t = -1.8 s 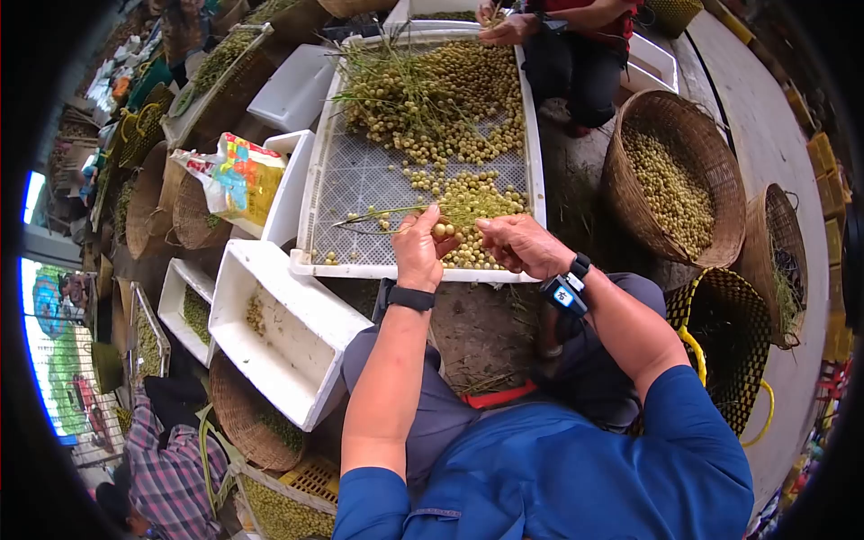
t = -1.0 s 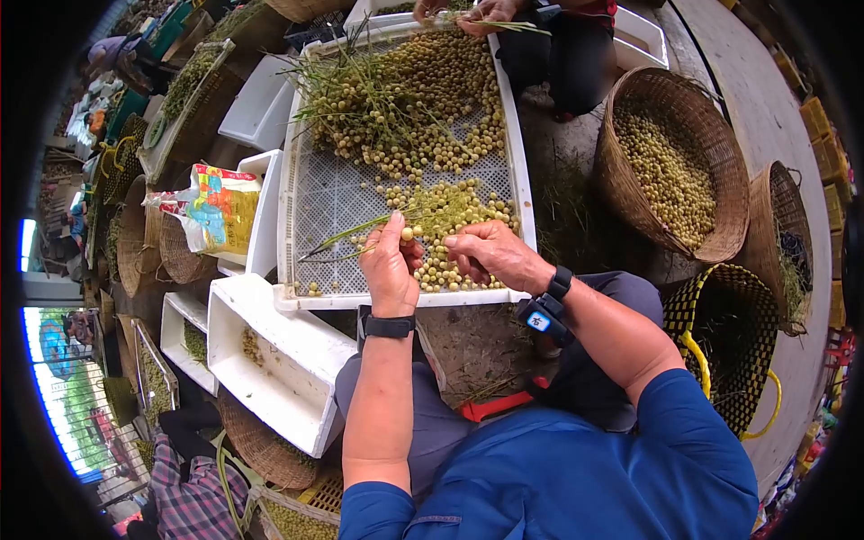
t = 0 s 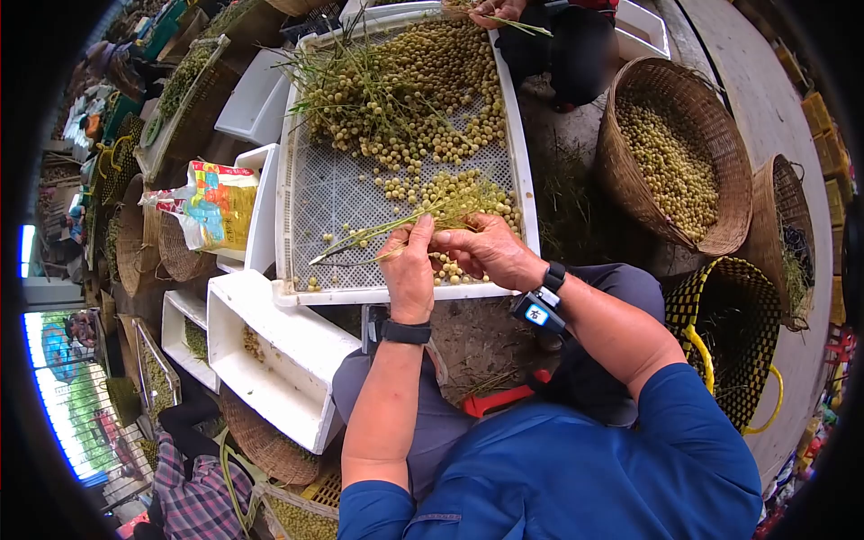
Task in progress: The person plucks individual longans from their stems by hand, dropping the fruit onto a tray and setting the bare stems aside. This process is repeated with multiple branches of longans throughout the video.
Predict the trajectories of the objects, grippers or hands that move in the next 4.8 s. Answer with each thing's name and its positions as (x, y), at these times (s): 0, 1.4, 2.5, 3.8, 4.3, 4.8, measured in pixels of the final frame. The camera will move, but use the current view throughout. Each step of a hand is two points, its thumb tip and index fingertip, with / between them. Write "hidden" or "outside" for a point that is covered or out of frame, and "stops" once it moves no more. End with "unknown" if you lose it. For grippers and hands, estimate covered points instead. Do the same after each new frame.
thin longan stem with few fruits: (416, 221) (396, 217) (412, 225) (597, 221) hidden hidden
left hand: (422, 217)/(430, 226) (389, 216)/(395, 225) (425, 222)/(434, 223) unknown
right hand: (444, 233)/(448, 236) (463, 206)/(461, 217) (445, 234)/(438, 250) (616, 230)/(625, 206) (592, 231)/(589, 228) (499, 192)/(500, 190)

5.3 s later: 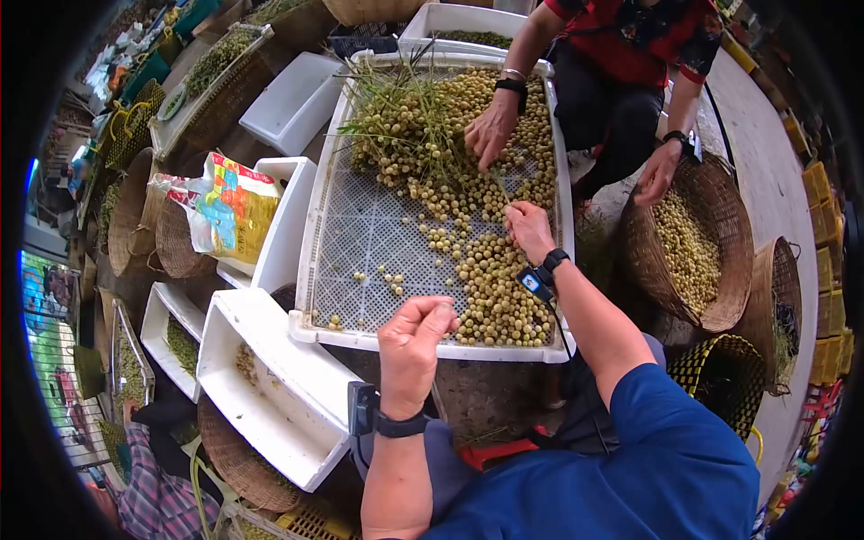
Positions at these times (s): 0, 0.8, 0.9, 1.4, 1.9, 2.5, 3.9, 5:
small longan sprig: hidden hidden hidden (440, 242) (422, 281) (468, 294) (431, 273) (408, 277)
long green branch with longan cluster: hidden (439, 160) (434, 170) (434, 208) (462, 265) (503, 279) (587, 230) (612, 223)
left hand: (442, 307)/(450, 304) (437, 315)/(443, 310) (436, 315)/(442, 310) (386, 278)/(391, 273) (445, 271)/(446, 263) (495, 295)/(498, 279) (458, 275)/(456, 279) (413, 269)/(409, 281)
right hand: (506, 207)/(508, 207) (451, 186)/(474, 164) (437, 194)/(454, 175) (472, 254)/(464, 248) (515, 322)/(508, 302) (505, 282)/(498, 260) (608, 208)/(605, 213) (628, 201)/(623, 203)

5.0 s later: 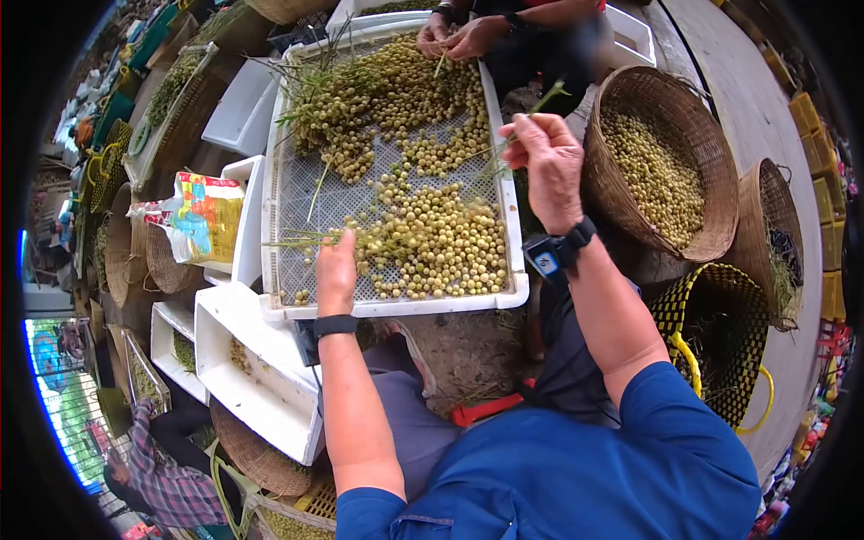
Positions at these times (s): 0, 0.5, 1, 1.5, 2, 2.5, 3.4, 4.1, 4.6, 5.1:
small longan sprig: (351, 243) (326, 244) stops
long green branch with longan cluster: (506, 146) (426, 221) (344, 223) (342, 237) (328, 231) (336, 234) (389, 239) (376, 244) (363, 244) (357, 245)
left hand: (342, 233)/(346, 246) (429, 242)/(422, 243) (361, 230)/(363, 252) (354, 239)/(357, 255) (342, 234)/(351, 239) (350, 234)/(354, 237) (401, 241)/(408, 245) (376, 233)/(382, 237) (345, 231)/(350, 234) (338, 232)/(343, 236)
right hand: (522, 120)/(519, 123) (437, 182)/(432, 182) (438, 198)/(438, 193) (457, 187)/(450, 182) (454, 198)/(452, 196) (470, 167)/(470, 175) (425, 270)/(437, 278) (419, 264)/(423, 274) (435, 244)/(415, 255) (431, 230)/(425, 252)

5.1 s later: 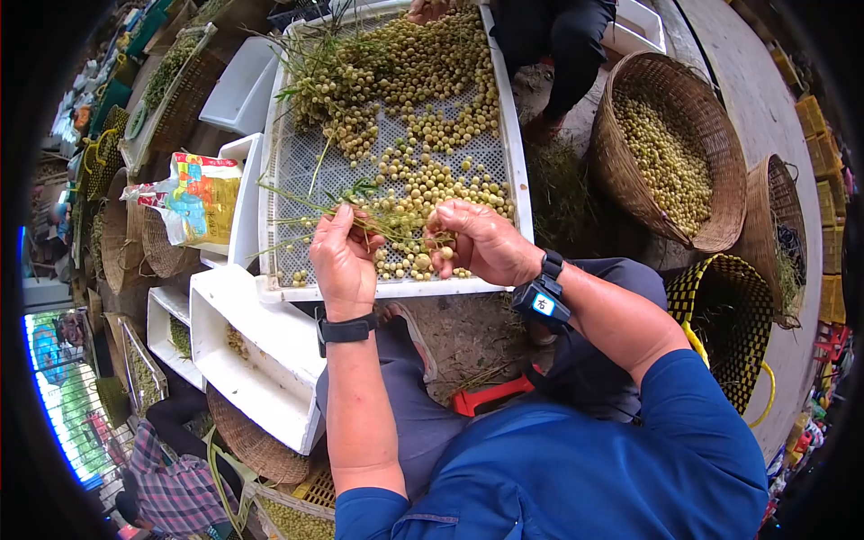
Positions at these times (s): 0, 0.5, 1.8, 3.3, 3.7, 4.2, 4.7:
long green branch with longan cluster: (362, 220) (353, 218) (443, 221) (387, 223) (398, 213) (422, 224) (420, 219)
left hand: (341, 205)/(346, 211) (325, 208)/(331, 213) (446, 244)/(444, 240) (373, 203)/(378, 194) (399, 206)/(406, 208) (427, 223)/(434, 229) (427, 223)/(432, 232)
right hand: (443, 205)/(435, 228) (446, 216)/(438, 224) (442, 210)/(446, 212) (419, 219)/(409, 203) (422, 224)/(405, 218) (436, 173)/(434, 143) (438, 178)/(422, 178)

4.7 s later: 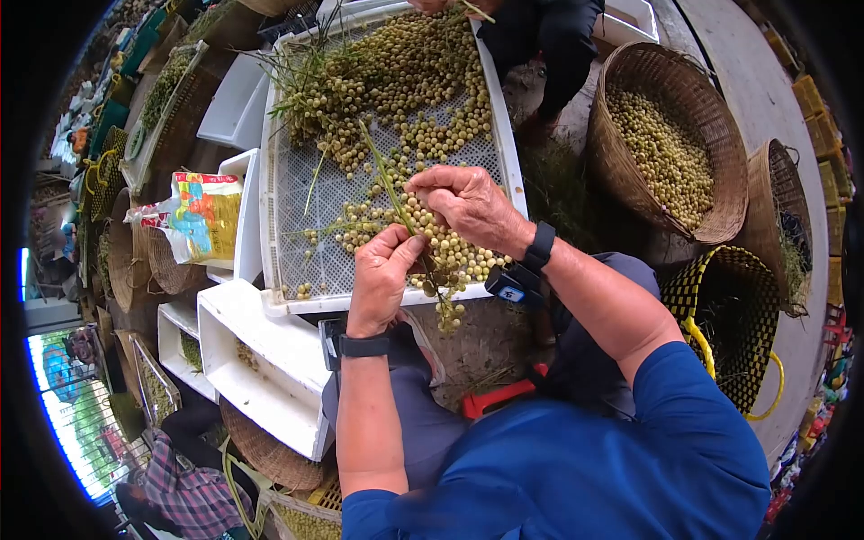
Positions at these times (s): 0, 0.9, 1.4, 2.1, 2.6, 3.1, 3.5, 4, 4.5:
long green branch with longan cluster: (412, 232) (379, 232) (380, 232) (385, 240) (382, 248) (383, 247) (387, 249) (378, 245) (360, 223)
left hand: (419, 236)/(425, 244) (345, 218)/(357, 216) (364, 218)/(372, 218) (352, 220)/(360, 219) (353, 224)/(362, 222) (354, 226)/(363, 223) (350, 224)/(363, 217) (360, 224)/(372, 219) (370, 222)/(380, 232)
right hand: (427, 192)/(411, 192) (411, 261)/(408, 254) (427, 271)/(415, 226) (425, 231)/(414, 226) (413, 246)/(401, 244) (411, 249)/(411, 255) (425, 233)/(422, 252) (427, 222)/(426, 233) (304, 415)/(263, 363)

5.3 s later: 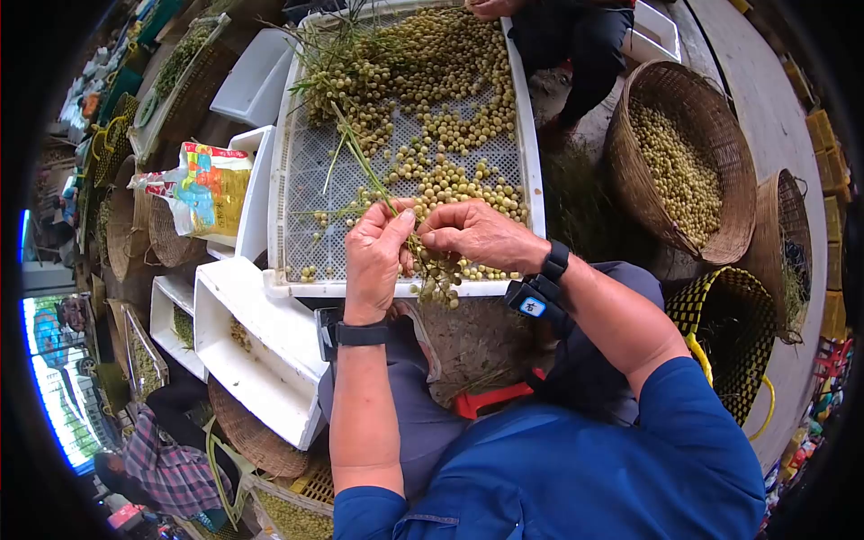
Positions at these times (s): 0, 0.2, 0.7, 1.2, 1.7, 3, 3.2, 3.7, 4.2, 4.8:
long green branch with longan cluster: (402, 223) (405, 228) (390, 231) (391, 202) (390, 201) (385, 228) stops
left hand: (405, 210)/(413, 217) (407, 211)/(411, 218) (365, 201)/(369, 203) (392, 207)/(390, 224) (396, 209)/(389, 223) (374, 199)/(377, 210) (367, 199)/(372, 208) (372, 200)/(375, 207) (348, 199)/(350, 201) (336, 200)/(338, 201)
right hand: (425, 240)/(420, 243) (426, 233)/(427, 249) (431, 217)/(419, 217) (424, 234)/(428, 232) (427, 237)/(424, 232) (409, 221)/(410, 231) (411, 216)/(414, 231) (418, 229)/(419, 231) (423, 218)/(411, 228) (442, 199)/(413, 202)

